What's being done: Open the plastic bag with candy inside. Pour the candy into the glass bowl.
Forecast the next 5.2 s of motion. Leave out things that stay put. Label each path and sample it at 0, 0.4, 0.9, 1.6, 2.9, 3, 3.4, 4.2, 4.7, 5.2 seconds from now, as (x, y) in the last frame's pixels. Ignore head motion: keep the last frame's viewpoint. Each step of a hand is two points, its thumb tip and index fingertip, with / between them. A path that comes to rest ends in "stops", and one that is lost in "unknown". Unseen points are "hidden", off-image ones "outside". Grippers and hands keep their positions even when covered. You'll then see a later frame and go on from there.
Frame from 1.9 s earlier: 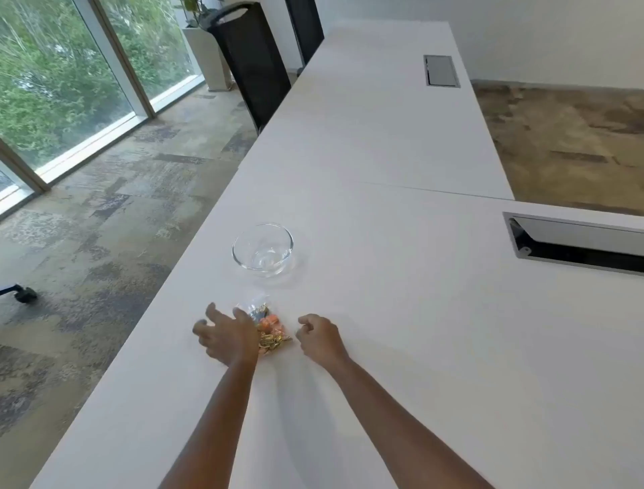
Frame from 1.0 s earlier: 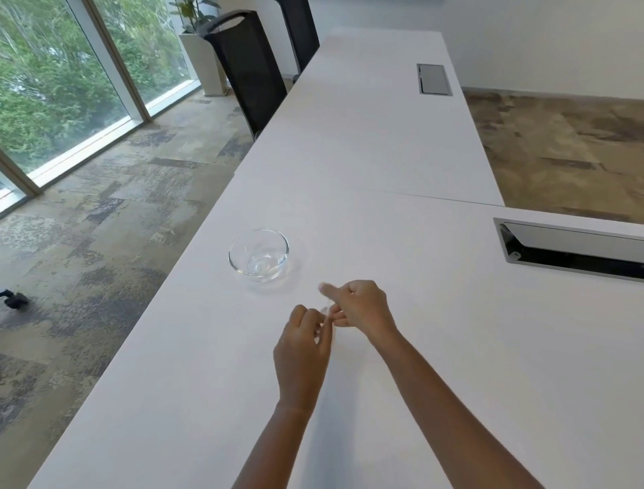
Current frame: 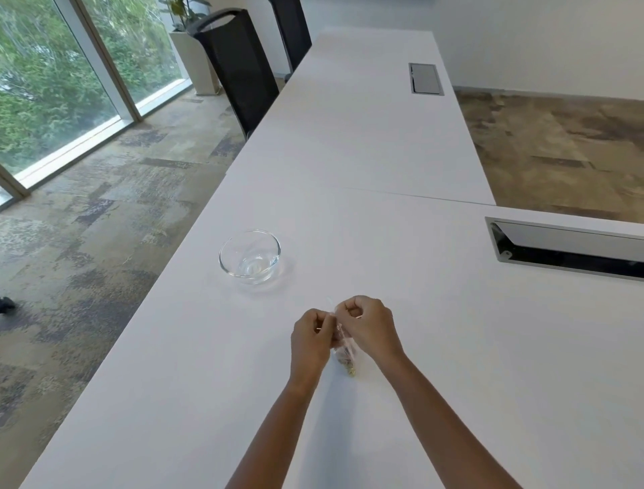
clear plastic bag: (343, 346) (346, 344) (351, 336) (352, 311) (354, 307) (351, 302) (354, 287) (300, 244) (260, 241) (255, 230)
bunch of wrapped candies: (345, 357) (347, 355) (352, 347) (348, 313) (355, 306) (353, 299) (354, 287) (303, 244) (251, 258) (250, 259)
left hand: (329, 317)/(336, 328) (336, 316)/(341, 323) (349, 310)/(347, 326) (331, 294)/(336, 304) (330, 289)/(332, 295) (327, 285)/(331, 292) (341, 264)/(347, 268) (232, 267)/(210, 264) (236, 281)/(226, 266) (237, 282)/(224, 265)
right hand: (339, 311)/(336, 317) (346, 309)/(343, 316) (356, 301)/(352, 307) (387, 300)/(384, 305) (373, 286)/(368, 286) (375, 282)/(368, 279) (381, 278)/(357, 263) (313, 227)/(307, 231) (266, 207)/(253, 213) (250, 205)/(239, 213)

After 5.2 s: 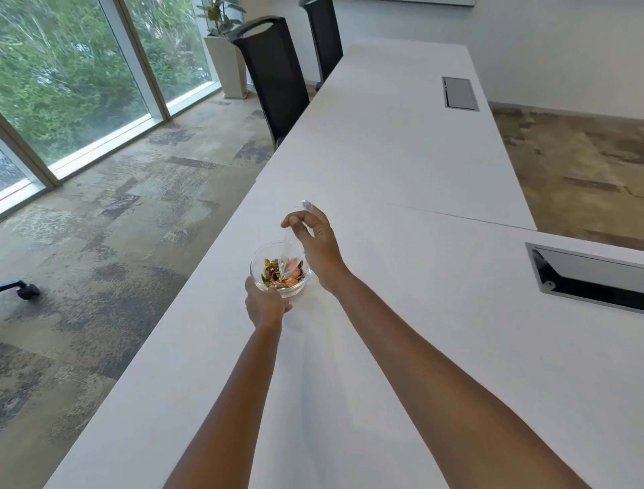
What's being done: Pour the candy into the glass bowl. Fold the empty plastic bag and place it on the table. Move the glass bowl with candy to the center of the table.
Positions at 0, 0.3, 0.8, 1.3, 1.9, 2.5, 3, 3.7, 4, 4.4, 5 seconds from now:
clear plastic bag: (293, 245) (304, 250) (341, 290) (319, 315) (285, 341) (280, 345) (279, 352) (274, 354) stops
glass bowl: (279, 271) (280, 270) (283, 268) (283, 268) (283, 268) (283, 268) (283, 268) (282, 270) (282, 269) (308, 250) (424, 247)
bunch of wrapped candies: (283, 274) (283, 274) (283, 274) (283, 274) (283, 274) (283, 274) (283, 274) (283, 273) (282, 272) (308, 255) (421, 253)
left hand: (267, 295)/(254, 275) (272, 296)/(247, 282) (315, 290)/(323, 282) (283, 297)/(295, 302) (254, 327)/(255, 336) (266, 321)/(261, 332) (274, 344)/(258, 309) (246, 266)/(257, 272) (253, 263)/(261, 264) (280, 245)/(283, 244) (390, 237)/(393, 237)
right hand: (292, 219)/(281, 227) (324, 222)/(317, 224) (358, 300)/(353, 292) (348, 353)/(340, 358) (302, 361)/(305, 359) (268, 373)/(280, 336) (278, 362)/(282, 330) (317, 258)/(309, 264) (300, 273)/(301, 261) (330, 257)/(330, 242) (448, 255)/(449, 238)

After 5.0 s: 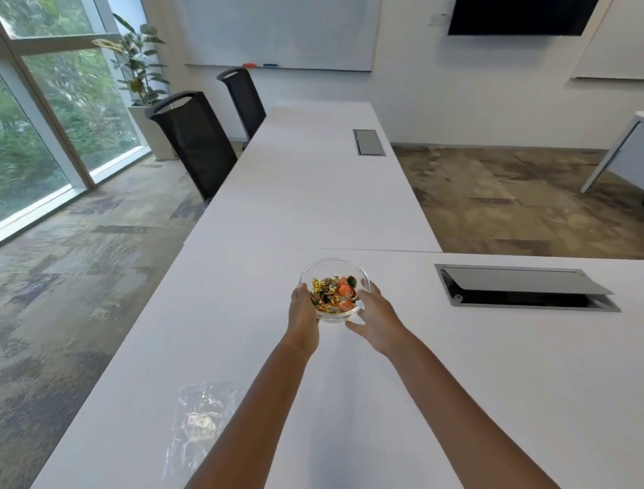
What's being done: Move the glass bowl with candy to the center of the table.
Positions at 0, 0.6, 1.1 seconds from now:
glass bowl: (335, 289) (366, 320) (363, 332)
bunch of wrapped candies: (334, 294) (366, 325) (363, 335)
left hand: (305, 285)/(311, 283) (338, 317)/(341, 316) (336, 329)/(337, 327)
right hand: (357, 293)/(358, 276) (389, 326)/(387, 310) (386, 332)/(380, 322)

